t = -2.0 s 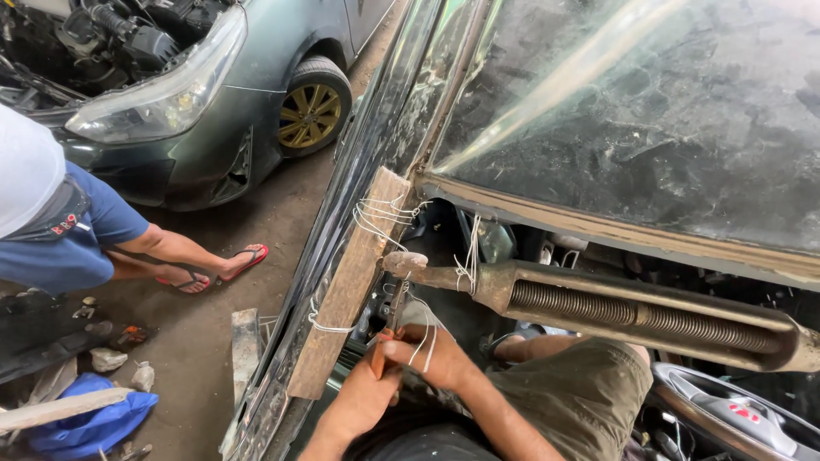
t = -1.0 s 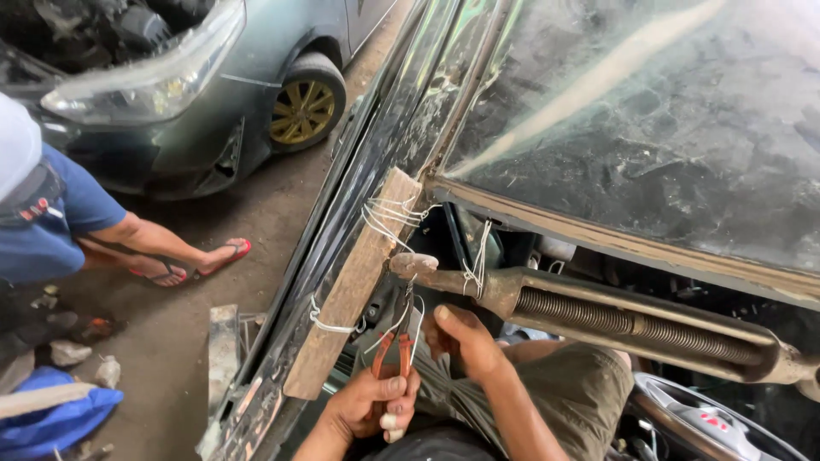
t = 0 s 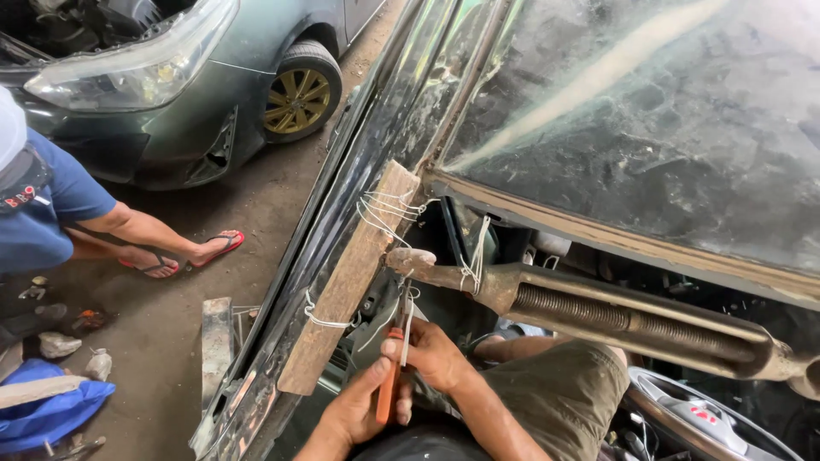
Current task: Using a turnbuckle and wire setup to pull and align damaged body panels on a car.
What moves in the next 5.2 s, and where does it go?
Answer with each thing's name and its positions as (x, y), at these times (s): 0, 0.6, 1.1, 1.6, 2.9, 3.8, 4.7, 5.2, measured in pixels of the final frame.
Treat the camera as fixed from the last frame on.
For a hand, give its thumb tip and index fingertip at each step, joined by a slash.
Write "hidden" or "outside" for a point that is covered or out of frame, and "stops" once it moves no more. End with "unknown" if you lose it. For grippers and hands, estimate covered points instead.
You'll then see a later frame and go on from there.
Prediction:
orange-handled pliers: (395, 352) (416, 349) (420, 355) (399, 341) (405, 345) (394, 340) (396, 351) (394, 343)
left hand: (387, 370)/(411, 377) (397, 387)/(363, 356) (417, 325)/(392, 320) (379, 310)/(371, 300) (434, 412)/(423, 376) (426, 393)/(428, 379) (419, 416)/(398, 365) (406, 417)/(403, 363)
right hand: (391, 348)/(387, 336) (406, 356)/(395, 320) (402, 354)/(385, 337) (388, 352)/(376, 333) (393, 311)/(389, 328) (372, 347)/(395, 341) (379, 319)/(380, 325) (377, 330)/(376, 325)

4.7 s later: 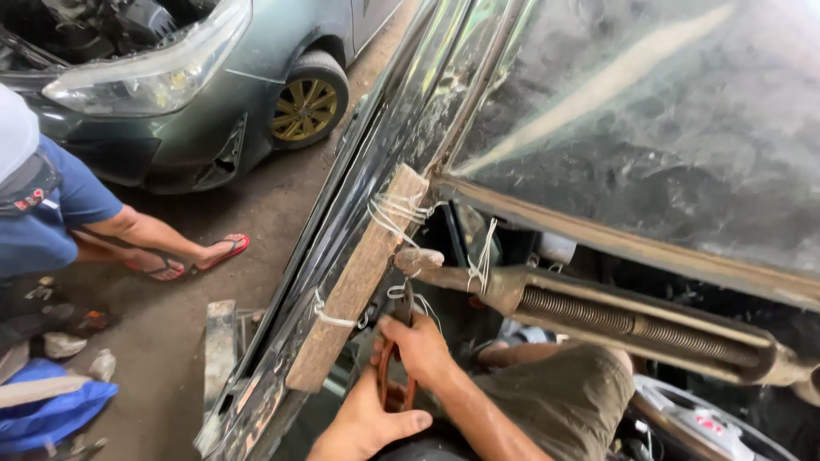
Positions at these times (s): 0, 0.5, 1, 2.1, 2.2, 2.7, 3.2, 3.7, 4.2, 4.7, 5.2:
thin silver tie wire with loose ends: (405, 291) (404, 285) (409, 283) (423, 294) (424, 294) (411, 287) (407, 290) (403, 286) (392, 289) (408, 288) (411, 282)
left hand: (424, 409)/(401, 360) (410, 411)/(406, 359) (406, 414)/(425, 377) (384, 406)/(415, 389) (382, 403)/(416, 388) (413, 418)/(371, 345) (400, 395)/(364, 352) (428, 407)/(409, 360) (437, 411)/(437, 397) (422, 421)/(424, 396) (404, 409)/(431, 400)
right hand: (383, 315)/(384, 320) (381, 325)/(380, 320) (384, 325)/(386, 311) (410, 312)/(394, 326) (407, 302)/(395, 327) (384, 296)/(377, 320) (387, 306)/(379, 321) (386, 326)/(385, 329) (372, 334)/(384, 338) (403, 343)/(376, 333) (386, 326)/(390, 322)

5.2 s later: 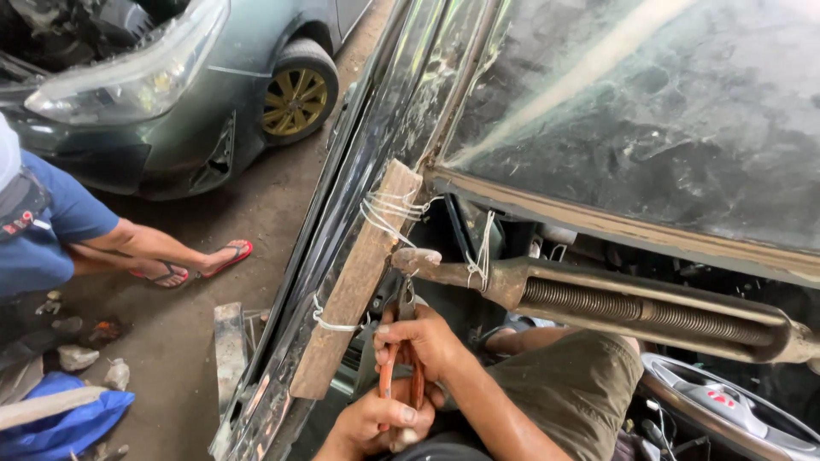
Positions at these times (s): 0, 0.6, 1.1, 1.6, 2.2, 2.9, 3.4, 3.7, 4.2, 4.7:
orange-handled pliers: (404, 346) (405, 342) (399, 345) (408, 353) (407, 351) (398, 350) (398, 350) (389, 344) (393, 355) (390, 364)
thin silver tie wire with loose ends: (406, 282) (411, 282) (405, 284) (414, 292) (418, 295) (418, 297) (416, 297) (416, 298) (407, 299) (397, 299)
left hand: (405, 412)/(433, 400) (418, 392)/(421, 394) (400, 387)/(415, 394) (405, 384)/(427, 394) (425, 418)/(420, 389) (413, 424)/(427, 391) (411, 424)/(418, 394) (382, 422)/(407, 396) (378, 428)/(409, 404) (382, 405)/(408, 397)
right hand: (384, 328)/(388, 323) (387, 322)/(381, 329) (381, 321)/(373, 324) (379, 317)/(393, 338) (373, 322)/(390, 328) (373, 339)/(390, 312) (395, 355)/(368, 339) (372, 351)/(379, 352) (387, 332)/(372, 332) (371, 332)/(371, 337)

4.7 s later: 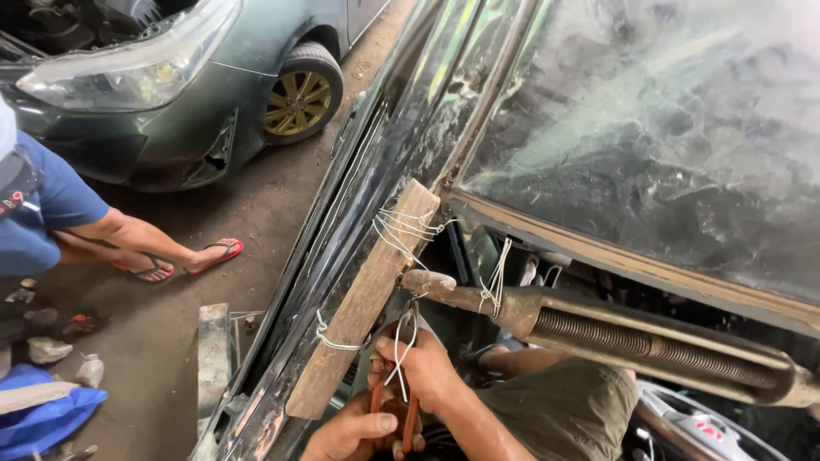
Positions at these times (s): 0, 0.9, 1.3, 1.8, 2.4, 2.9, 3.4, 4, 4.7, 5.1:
orange-handled pliers: (400, 374) (409, 371) (440, 386) (460, 375) (451, 375) (442, 369) (430, 363) (446, 352) (461, 343) (555, 412)
left hand: (392, 418)/(417, 409) (389, 426)/(390, 414) (388, 340)/(353, 289) (401, 327)/(386, 295) (392, 332)/(381, 325) (391, 330)/(384, 327) (395, 324)/(355, 261) (386, 322)/(358, 270) (388, 312)/(355, 266) (379, 308)/(349, 276)
right hand: (382, 339)/(380, 344) (393, 353)/(376, 344) (416, 378)/(393, 363) (428, 353)/(415, 355) (410, 346)/(405, 358) (404, 346)/(398, 336) (386, 353)/(381, 338) (392, 320)/(389, 300) (461, 299)/(454, 309) (554, 369)/(529, 366)

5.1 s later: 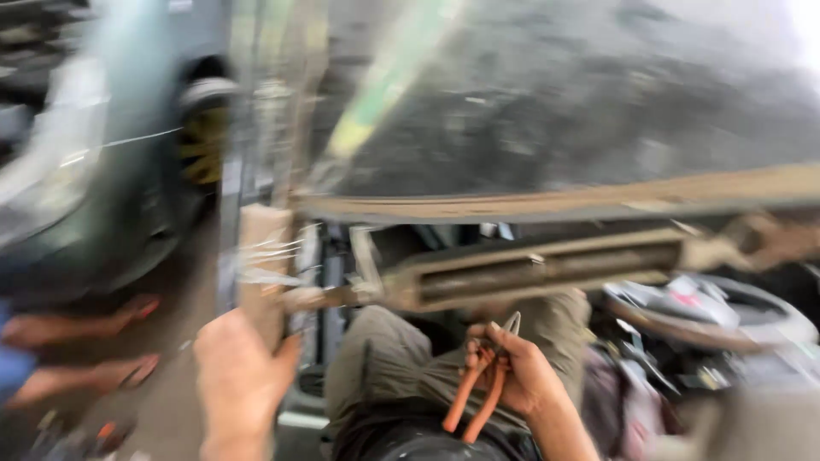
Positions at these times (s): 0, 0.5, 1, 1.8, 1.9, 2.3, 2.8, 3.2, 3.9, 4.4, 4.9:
orange-handled pliers: (487, 371) outside outside outside outside outside hidden hidden hidden hidden hidden
large metal turnbuckle: (536, 266) (536, 266) (536, 266) (536, 266) (536, 266) (536, 266) (536, 266) (536, 266) (536, 266) (496, 282) (504, 267)
left hand: (295, 341)/(249, 326) (415, 325)/(404, 282) (506, 285)/(503, 218) (506, 302)/(480, 252) (502, 299)/(473, 252) (455, 275)/(430, 234) (473, 281)/(452, 223) (457, 294)/(437, 242) (464, 305)/(450, 254) (452, 319)/(426, 252) (339, 250)/(318, 259)
right hand: (498, 325)/(475, 331) (644, 435)/(637, 445) outside (553, 371)/(564, 349) (543, 378)/(556, 359) outside outside outside (574, 383)/(605, 331) (493, 304)/(470, 218) (492, 297)/(487, 230)

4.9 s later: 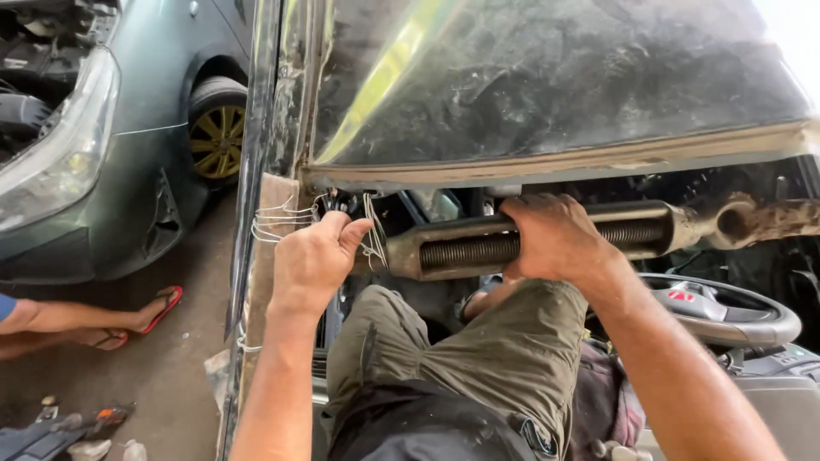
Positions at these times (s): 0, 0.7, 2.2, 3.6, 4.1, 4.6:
large metal turnbuckle: (532, 243) (543, 238) (516, 249) (509, 266) (502, 265) (445, 250)
left hand: (370, 225)/(348, 234) (359, 212)/(343, 227) (415, 251)/(412, 253) (396, 233)/(401, 234) (384, 234)/(382, 240) (372, 233)/(361, 245)
right hand: (512, 277)/(510, 213) (508, 267)/(516, 213) (519, 225)/(510, 203) (542, 254)/(533, 242) (528, 266)/(524, 230) (499, 260)/(478, 237)

